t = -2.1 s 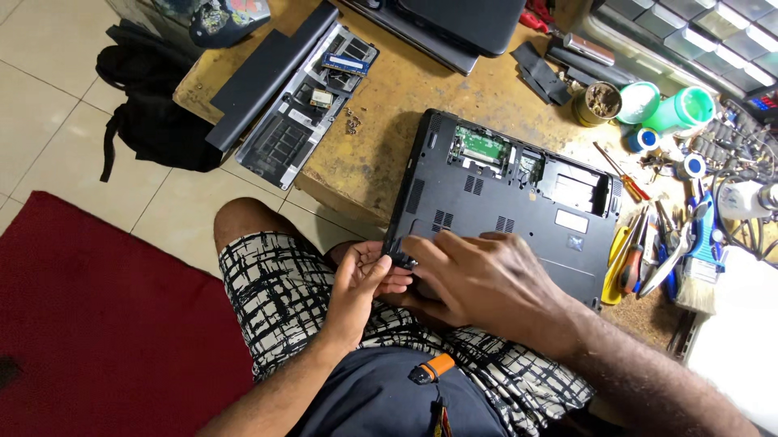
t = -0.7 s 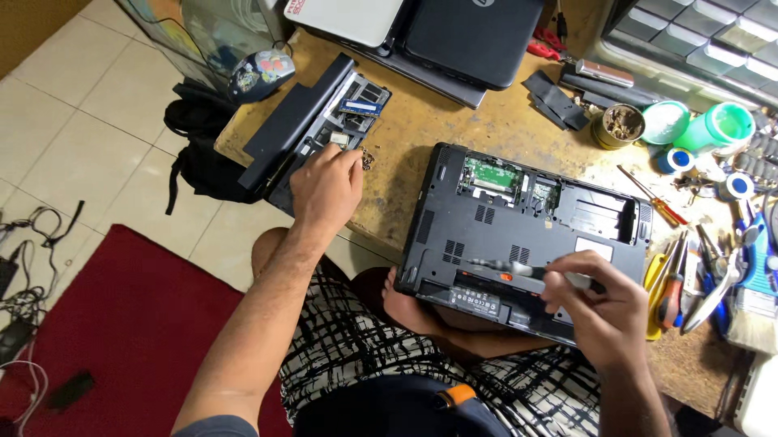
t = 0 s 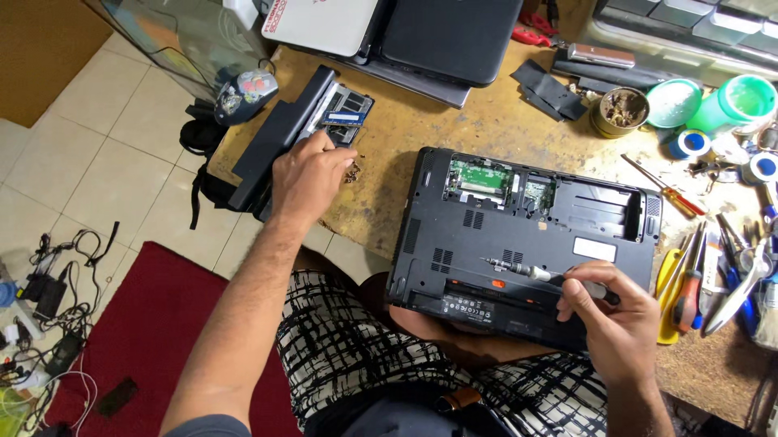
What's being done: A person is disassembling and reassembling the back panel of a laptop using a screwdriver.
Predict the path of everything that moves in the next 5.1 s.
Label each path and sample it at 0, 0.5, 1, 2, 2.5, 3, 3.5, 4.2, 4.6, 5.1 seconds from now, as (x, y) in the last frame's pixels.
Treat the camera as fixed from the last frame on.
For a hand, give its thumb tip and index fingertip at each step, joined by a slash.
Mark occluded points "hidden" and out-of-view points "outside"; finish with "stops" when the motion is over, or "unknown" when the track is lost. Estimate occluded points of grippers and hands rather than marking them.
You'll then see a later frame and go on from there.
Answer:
gray and black precision screwdriver: (550, 277) (548, 278) (585, 295) (560, 341) (542, 340) (521, 345) (506, 338) hidden hidden hidden
left hand: (351, 168)/(355, 151) (347, 155)/(345, 157) (471, 285)/(469, 276) (465, 320)/(476, 315) (473, 320)/(497, 355) (473, 321)/(495, 352) (471, 320)/(497, 356) (471, 320)/(492, 353) (470, 320)/(494, 356) (473, 321)/(495, 359)
right hand: (566, 283)/(567, 285) (563, 284)/(567, 281) (607, 304)/(643, 284) (553, 352)/(569, 330) (532, 349)/(532, 330) (519, 352)/(514, 340) (516, 346)/(510, 343) (505, 342)/(508, 329) (509, 342)/(506, 327) (502, 348)/(503, 328)

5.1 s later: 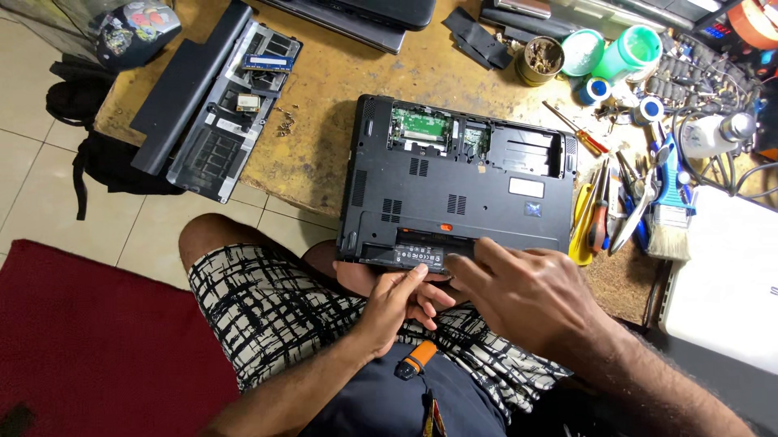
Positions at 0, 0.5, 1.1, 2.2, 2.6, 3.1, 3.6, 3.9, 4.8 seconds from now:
gray and black precision screwdriver: hidden (455, 268) (514, 222) (582, 264) (600, 281) (631, 287) (652, 296) (625, 288) (606, 286)
left hand: (425, 266)/(448, 298) (426, 264)/(450, 302) (275, 112)/(275, 102) (497, 243)/(495, 243) (506, 252)/(502, 256) (520, 250)/(519, 257) (536, 266)/(542, 262) (533, 301)/(541, 308) (523, 282)/(535, 292)
right hand: (458, 281)/(457, 264) (468, 275)/(450, 251) (523, 228)/(524, 220) (590, 273)/(607, 270) (593, 293)/(639, 284) (623, 296)/(687, 299) (632, 303)/(712, 300) (607, 294)/(647, 282) (591, 295)/(612, 281)

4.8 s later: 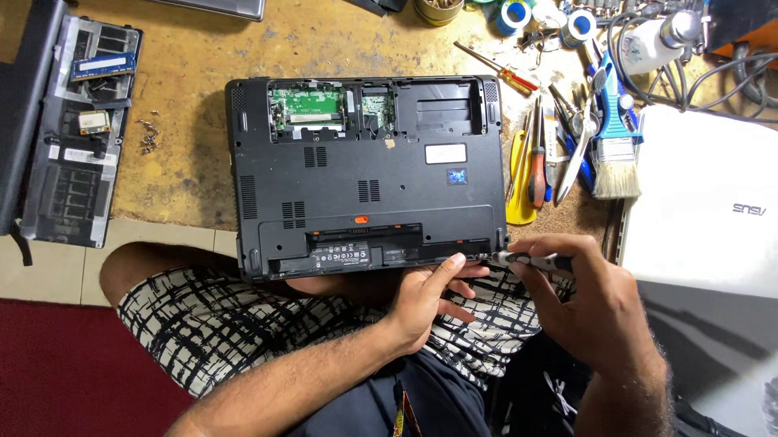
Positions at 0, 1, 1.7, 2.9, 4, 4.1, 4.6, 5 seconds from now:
gray and black precision screwdriver: (532, 260) (507, 262) (499, 263) (450, 164) (428, 195) (386, 207) (276, 249) (244, 264)
left hand: (461, 259)/(479, 264) (460, 257)/(481, 266) (459, 256)/(478, 263) (248, 227)/(262, 218) (232, 255)/(230, 247) (227, 262)/(234, 247) (215, 273)/(216, 266) (212, 273)/(214, 269)
right hand: (519, 271)/(537, 254) (502, 275)/(489, 226) (501, 269)/(494, 245) (462, 171)/(465, 161) (440, 200)/(441, 194) (395, 209)/(412, 198) (275, 255)/(295, 235) (242, 272)/(226, 252)

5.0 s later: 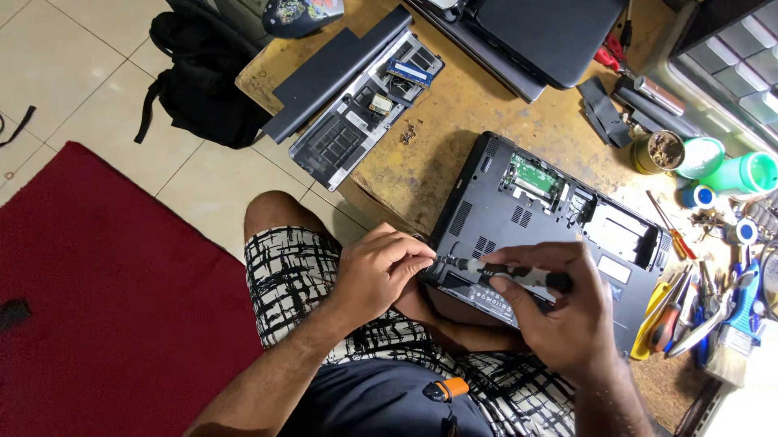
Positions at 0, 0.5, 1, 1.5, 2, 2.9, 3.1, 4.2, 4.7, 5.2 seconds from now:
gray and black precision screwdriver: (508, 272) (480, 261) (451, 264) (450, 270) (446, 271) hidden hidden (452, 262) (495, 260) (499, 271)
left hand: (433, 257)/(432, 255) (425, 260)/(436, 256) (420, 273)/(420, 251) (420, 274)/(421, 255) (423, 288)/(420, 255) (414, 158)/(416, 153) (425, 131)/(420, 127) (389, 263)/(397, 277) (419, 277)/(419, 270) (421, 278)/(422, 274)
right hand: (496, 276)/(503, 257) (472, 266)/(467, 256) (436, 294)/(450, 263) (447, 261)/(456, 256) (441, 260)/(447, 251) (453, 257)/(432, 242) (451, 266)/(446, 246) (454, 259)/(432, 230) (476, 266)/(502, 247) (480, 275)/(507, 258)

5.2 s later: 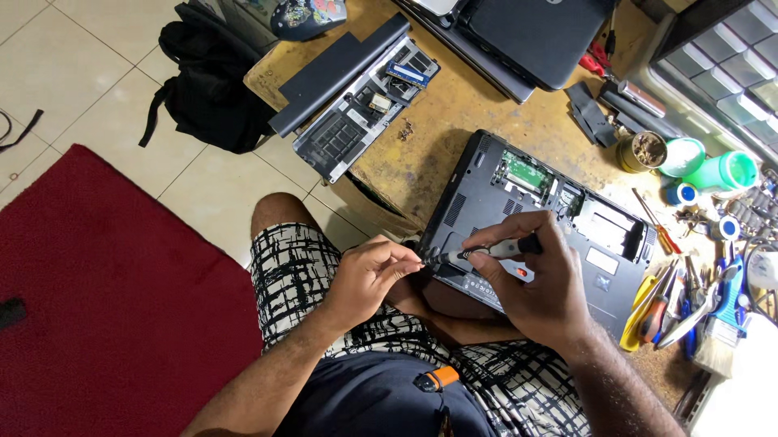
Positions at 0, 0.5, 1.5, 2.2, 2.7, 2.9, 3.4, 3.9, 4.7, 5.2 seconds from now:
gray and black precision screwdriver: (489, 250) (483, 250) (440, 259) (427, 259) (428, 259) (420, 257) (417, 256) hidden hidden hidden
right hand: (471, 255)/(496, 238) (464, 257)/(489, 245) (430, 268)/(448, 257) (427, 268)/(439, 260) (416, 277)/(405, 231) (406, 288)/(411, 245) (399, 289)/(404, 233) (423, 259)/(415, 245) (425, 285)/(417, 262) (437, 267)/(399, 241)

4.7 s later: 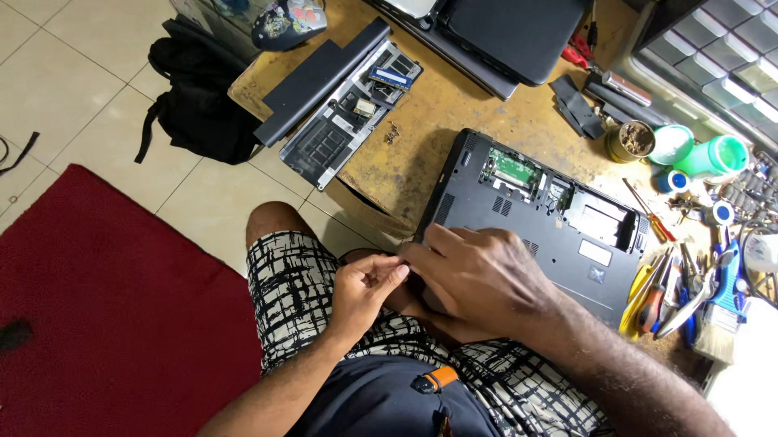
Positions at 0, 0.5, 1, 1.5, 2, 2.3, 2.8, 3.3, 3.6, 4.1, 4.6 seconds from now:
gray and black precision screwdriver: hidden hidden hidden (417, 260) (475, 250) (507, 245) (557, 236) (558, 242) stops
left hand: (408, 270)/(404, 261) (409, 270)/(403, 261) (406, 270)/(401, 261) (408, 269)/(403, 259) (409, 270)/(402, 259) (408, 271)/(401, 262) (399, 257)/(404, 249) (458, 172)/(457, 169) (455, 175)/(453, 173) (449, 172)/(447, 171) (385, 145)/(382, 132)
right hand: (415, 286)/(406, 264) (425, 268)/(386, 245) (416, 275)/(406, 262) (430, 263)/(435, 263) (417, 266)/(423, 264) (431, 262)/(429, 266) (570, 245)/(572, 232) (590, 306)/(625, 285) (480, 339)/(489, 323) (391, 277)/(387, 282) (599, 273)/(617, 246)

